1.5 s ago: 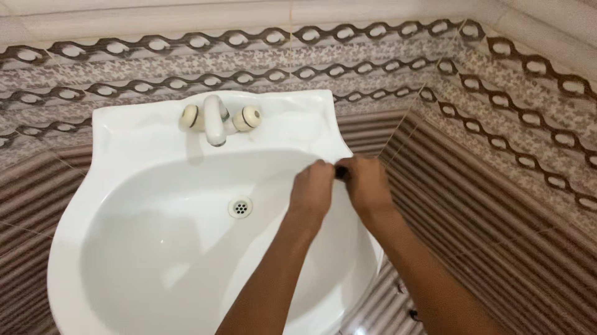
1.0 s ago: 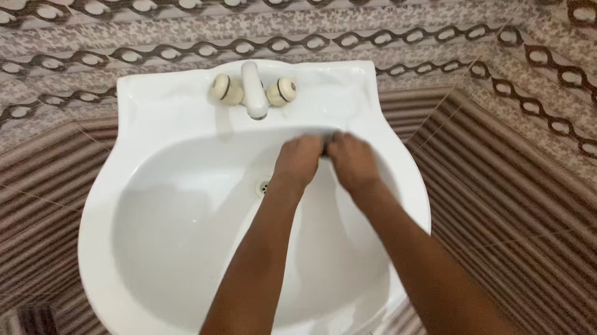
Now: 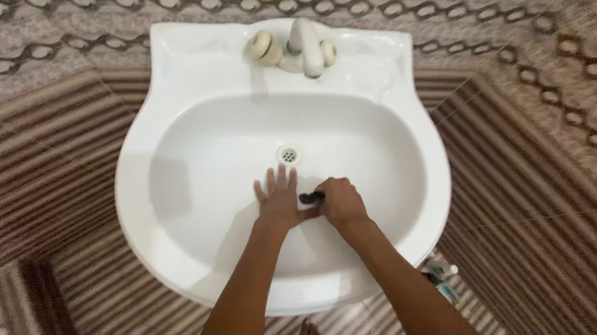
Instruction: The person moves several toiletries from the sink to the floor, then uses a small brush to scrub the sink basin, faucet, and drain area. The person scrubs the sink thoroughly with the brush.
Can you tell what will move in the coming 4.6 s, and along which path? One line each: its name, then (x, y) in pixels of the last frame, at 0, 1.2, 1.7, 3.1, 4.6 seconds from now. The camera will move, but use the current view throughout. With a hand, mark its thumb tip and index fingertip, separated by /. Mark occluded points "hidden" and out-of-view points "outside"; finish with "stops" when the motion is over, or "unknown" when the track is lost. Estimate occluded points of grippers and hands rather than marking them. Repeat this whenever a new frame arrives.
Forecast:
small dark scrubber: (312, 198) (269, 211) (238, 228) (205, 163) (168, 142)
left hand: (323, 219)/(290, 171) (258, 224)/(259, 202) (218, 213)/(222, 204) (145, 166)/(156, 144) (116, 169)/(103, 119)
right hand: (324, 200)/(325, 195) (276, 215)/(279, 211) (237, 229)/(235, 222) (206, 167)/(198, 160) (159, 140)/(166, 135)

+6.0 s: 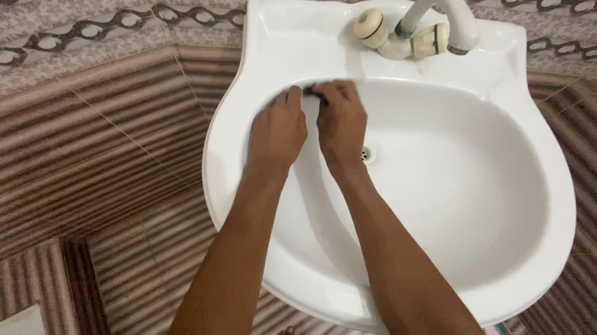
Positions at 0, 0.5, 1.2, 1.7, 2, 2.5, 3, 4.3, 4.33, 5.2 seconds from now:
small dark scrubber: (316, 92) (320, 126) (333, 83) (329, 124) (349, 81) (353, 117) (362, 117) (409, 99) (413, 95) (439, 88)
left hand: (296, 112)/(293, 102) (299, 126)/(311, 83) (297, 127)/(310, 86) (298, 132)/(312, 88) (323, 117)/(322, 86) (330, 129)/(335, 105) (341, 136)/(349, 94) (343, 141)/(368, 87) (344, 141)/(369, 87) (353, 146)/(378, 94)
right hand: (325, 104)/(316, 93) (329, 131)/(318, 126) (338, 93)/(331, 79) (340, 131)/(327, 123) (354, 96)/(344, 79) (360, 124)/(349, 115) (367, 124)/(358, 113) (409, 106)/(412, 93) (410, 106)/(413, 93) (440, 98)/(441, 87)

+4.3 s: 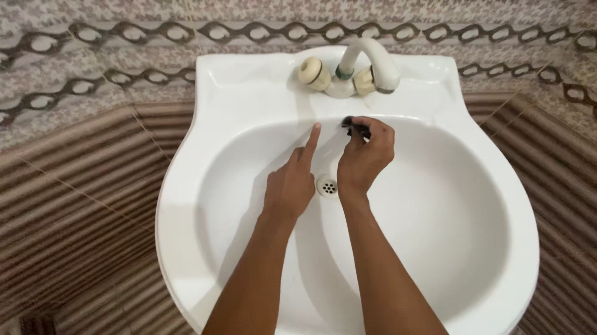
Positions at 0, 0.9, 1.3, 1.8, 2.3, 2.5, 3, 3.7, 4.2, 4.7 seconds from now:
small dark scrubber: (356, 128) (378, 119) (371, 161) (388, 151) (423, 135) (405, 152) (349, 176) (342, 187) (342, 180) (323, 175)
left hand: (303, 177)/(316, 125) (312, 180)/(326, 129) (334, 170)/(354, 124) (354, 164)/(370, 117) (350, 166)/(375, 123) (351, 167)/(375, 123) (330, 209)/(313, 178) (334, 213)/(313, 178) stops
right hand: (356, 137)/(355, 126) (381, 127)/(379, 118) (377, 169)/(372, 156) (392, 155)/(386, 145) (421, 142)/(419, 129) (409, 158)/(403, 149) (356, 178)/(348, 177) (353, 188)/(344, 185) (351, 186)/(342, 178) (329, 178)/(320, 172)

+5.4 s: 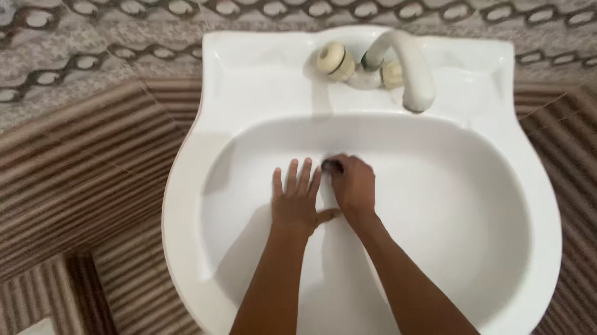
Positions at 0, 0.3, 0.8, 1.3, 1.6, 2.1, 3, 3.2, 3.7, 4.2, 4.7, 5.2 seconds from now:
small dark scrubber: (332, 167) (327, 155) (316, 154) (343, 164) (307, 162) (338, 191) (340, 178) (339, 174) (345, 178) (328, 166) (340, 184) (364, 175)
left hand: (341, 214)/(318, 167) (340, 210)/(318, 167) (335, 210)/(315, 168) (312, 225)/(291, 179) (309, 221)/(285, 177) (314, 225)/(296, 180) (345, 220)/(317, 169) (344, 220)/(316, 171) (345, 221)/(317, 171) (345, 219)/(318, 169) (346, 219)/(318, 168) (349, 219)/(323, 169)
right hand: (328, 166)/(329, 160) (330, 157)/(329, 146) (321, 160)/(314, 152) (354, 168)/(347, 162) (311, 161)/(304, 157) (352, 196)/(341, 190) (348, 176)/(349, 162) (346, 175)/(344, 163) (346, 183)/(347, 171) (334, 164)/(328, 162) (348, 185)/(342, 188) (368, 176)/(366, 177)

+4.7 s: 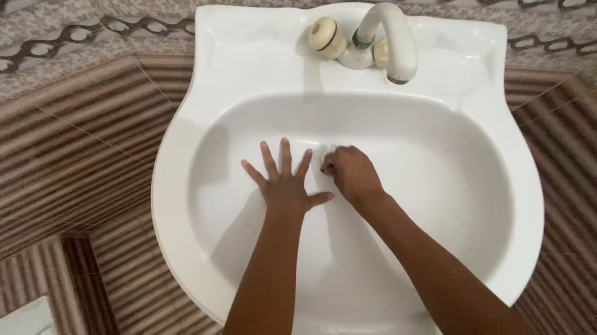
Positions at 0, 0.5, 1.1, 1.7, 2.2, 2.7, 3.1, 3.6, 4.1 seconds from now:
small dark scrubber: (327, 167) (351, 158) (342, 165) (327, 197) (304, 239) (308, 185) (294, 233) (293, 175) (292, 205)
left hand: (332, 201)/(307, 150) (335, 201)/(312, 151) (333, 200)/(308, 148) (315, 246)/(298, 188) (292, 264)/(289, 190) (290, 265)/(287, 188) (266, 200)/(258, 172) (258, 190)/(259, 166) (249, 188)/(253, 171)
right hand: (335, 167)/(330, 170) (355, 159)/(353, 160) (344, 172)/(342, 170) (332, 195)/(328, 198) (314, 244)/(306, 239) (315, 183)/(309, 184) (296, 240)/(292, 235) (294, 179)/(290, 177) (290, 211)/(285, 208)

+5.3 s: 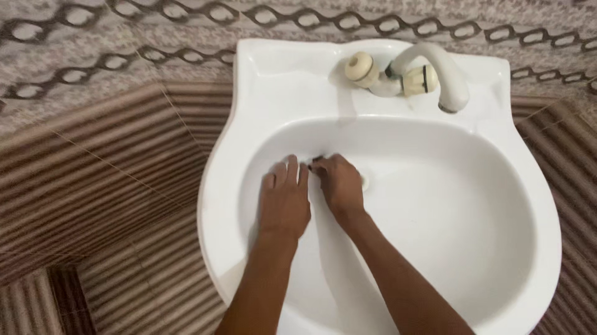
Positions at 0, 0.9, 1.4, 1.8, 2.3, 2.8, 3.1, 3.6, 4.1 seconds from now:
small dark scrubber: (317, 163) (345, 162) (362, 146) (372, 158) (371, 173) (400, 142) (384, 171) (411, 142) (390, 170)
left hand: (303, 199)/(303, 166) (329, 152)/(328, 134) (345, 156)/(349, 139) (360, 170)/(370, 148) (363, 181)/(388, 143) (362, 172)/(387, 136) stops
right hand: (321, 171)/(317, 169) (345, 167)/(339, 165) (362, 156)/(359, 147) (371, 166)/(371, 160) (375, 180)/(371, 179) (398, 154)/(398, 146) (394, 178)/(386, 173) (418, 147)/(413, 142) (393, 176)/(398, 173)

